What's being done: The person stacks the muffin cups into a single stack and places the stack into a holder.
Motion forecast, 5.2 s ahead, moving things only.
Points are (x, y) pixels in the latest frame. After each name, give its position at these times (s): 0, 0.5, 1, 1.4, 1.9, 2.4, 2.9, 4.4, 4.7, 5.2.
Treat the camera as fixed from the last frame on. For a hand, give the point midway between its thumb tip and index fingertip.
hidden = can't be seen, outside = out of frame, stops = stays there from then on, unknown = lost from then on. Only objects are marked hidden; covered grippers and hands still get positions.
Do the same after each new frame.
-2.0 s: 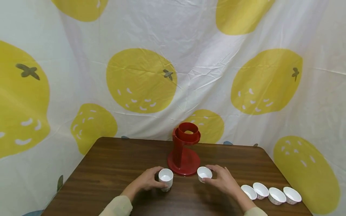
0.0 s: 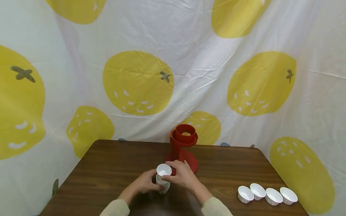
right hand: (166, 167) (165, 170) (165, 172) (165, 173) (167, 172) (169, 171) (173, 170) (197, 162) (205, 161) (217, 163)

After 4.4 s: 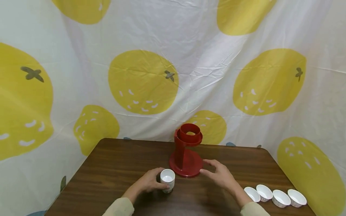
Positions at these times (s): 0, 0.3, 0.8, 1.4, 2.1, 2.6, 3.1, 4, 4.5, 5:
white paper muffin cup: (252, 194) (252, 194) (252, 194) (252, 194) (252, 194) (251, 196) (251, 195) (241, 187) (232, 183) (222, 180)
right hand: (202, 162) (209, 161) (222, 164) (242, 171) (251, 183) (247, 186) (248, 187) (237, 181) (229, 177) (220, 174)

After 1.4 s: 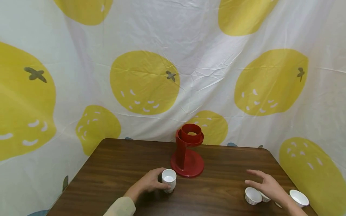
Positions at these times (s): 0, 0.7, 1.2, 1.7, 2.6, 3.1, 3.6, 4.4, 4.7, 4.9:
white paper muffin cup: (253, 196) (253, 196) (252, 196) (253, 196) (242, 187) (233, 183) (224, 180) (207, 175) (202, 174) (199, 172)
right hand: (243, 172) (252, 183) (249, 187) (249, 188) (238, 181) (230, 177) (222, 174) (205, 169) (201, 169) (198, 167)

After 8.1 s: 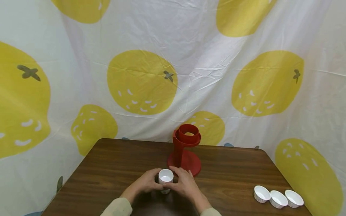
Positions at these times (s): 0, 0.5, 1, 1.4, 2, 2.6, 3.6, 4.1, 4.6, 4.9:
right hand: (169, 172) (175, 170) (185, 169) (197, 167) (212, 168) (233, 170) (281, 186) (282, 196) unknown

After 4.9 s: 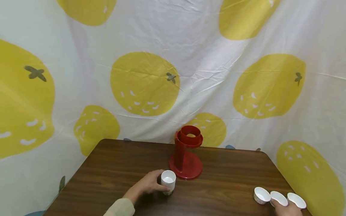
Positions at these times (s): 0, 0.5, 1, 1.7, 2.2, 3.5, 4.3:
white paper muffin cup: (278, 199) (277, 197) (276, 195) (272, 184) (260, 177) (226, 169) (203, 168)
right hand: (274, 197) (273, 194) (272, 193) (265, 180) (256, 172) (225, 165) (203, 163)

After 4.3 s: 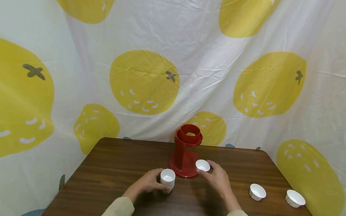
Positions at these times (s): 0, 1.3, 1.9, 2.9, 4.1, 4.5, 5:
white paper muffin cup: (203, 167) (173, 168) (169, 172) (168, 176) stops
right hand: (203, 162) (174, 164) (170, 168) (171, 172) (186, 170) (195, 168) (208, 166)

